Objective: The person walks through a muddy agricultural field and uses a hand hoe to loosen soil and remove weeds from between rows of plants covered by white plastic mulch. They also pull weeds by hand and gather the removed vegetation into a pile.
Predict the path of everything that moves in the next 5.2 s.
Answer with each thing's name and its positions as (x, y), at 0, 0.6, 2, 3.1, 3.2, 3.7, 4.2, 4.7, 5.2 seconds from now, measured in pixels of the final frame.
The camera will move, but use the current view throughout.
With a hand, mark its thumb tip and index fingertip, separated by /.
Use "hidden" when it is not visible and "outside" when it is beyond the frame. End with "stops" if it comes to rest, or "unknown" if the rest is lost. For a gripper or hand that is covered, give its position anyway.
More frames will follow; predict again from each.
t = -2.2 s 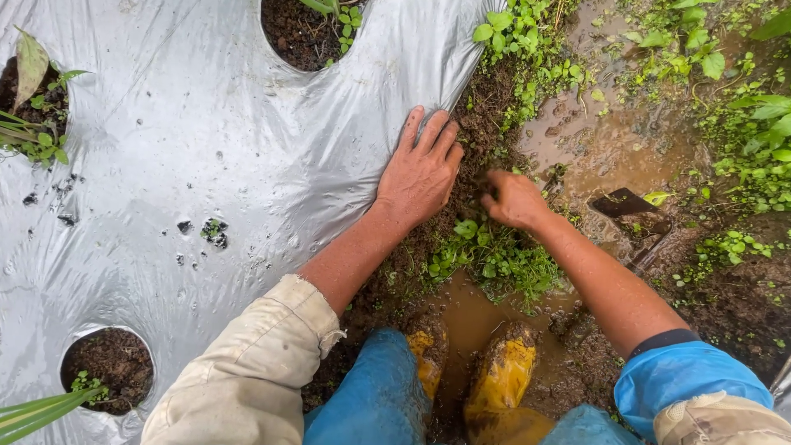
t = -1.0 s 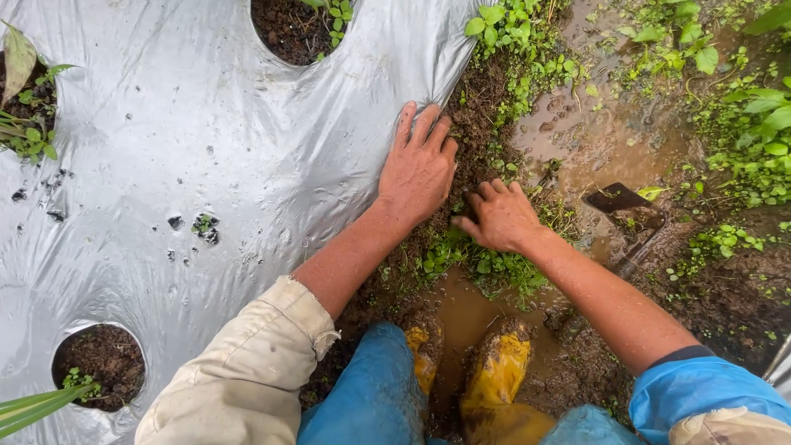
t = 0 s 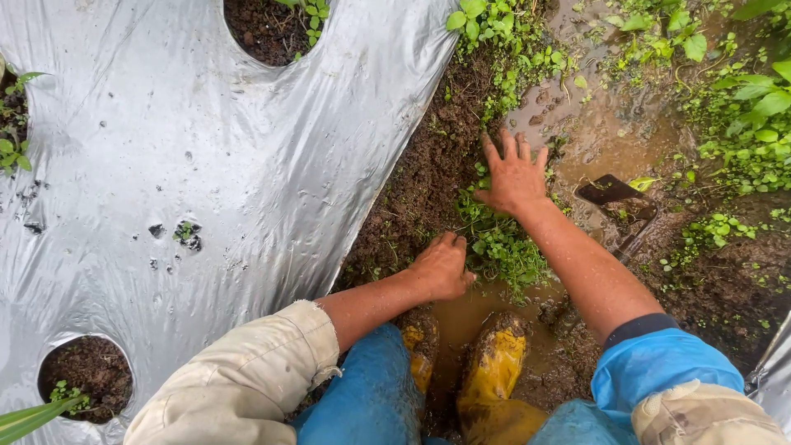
clump of pulled green weeds: (504, 237) (511, 258) (514, 202) (517, 220) (518, 220) (512, 220) stops
left hand: (470, 278)/(460, 240) (474, 273)/(460, 233) (504, 251)/(479, 177) (507, 252)/(481, 214) (516, 253)/(476, 200) (519, 252)/(468, 195) (517, 236)/(471, 186) (527, 221)/(496, 167) (521, 276)/(485, 192)
right hand: (473, 197)/(487, 146) (475, 220)/(491, 190) (536, 245)/(551, 182) (526, 159)/(544, 147) (526, 148)/(536, 126) (548, 186)/(543, 182) (533, 201)/(542, 198) (537, 204)/(549, 188) (524, 208)/(544, 196)

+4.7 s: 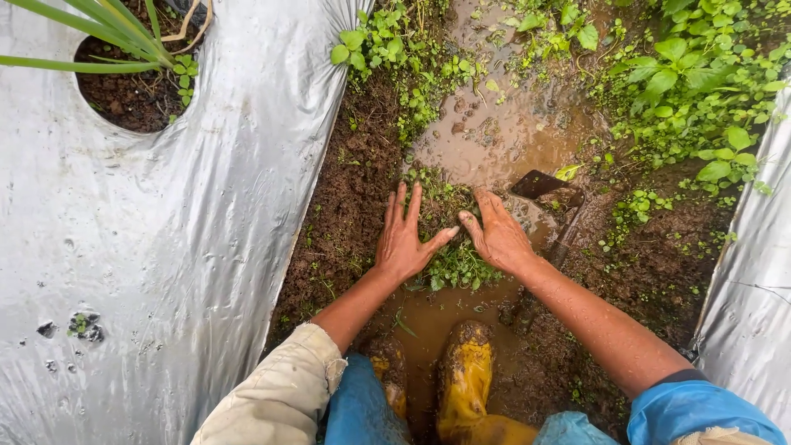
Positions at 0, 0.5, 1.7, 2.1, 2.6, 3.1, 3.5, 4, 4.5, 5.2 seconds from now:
clump of pulled green weeds: (447, 232) (445, 230) (426, 242) (429, 242) (443, 231) (449, 231) (452, 231) (449, 242) stops
left hand: (456, 233)/(419, 183) (462, 287)/(414, 208) (415, 284)/(395, 224) (413, 289)/(395, 229) (431, 270)/(420, 210) (432, 252)/(448, 171) (441, 260)/(425, 198) (444, 292)/(432, 221) (411, 277)/(418, 217) (414, 278)/(423, 216)
right hand: (462, 213)/(475, 194) (451, 219)/(473, 202) (412, 247)/(445, 223) (412, 256)/(446, 236) (435, 235)/(466, 218) (440, 222)/(476, 215) (443, 229)/(479, 218) (438, 235)/(481, 223) (427, 238)/(468, 228) (436, 239)/(473, 230)

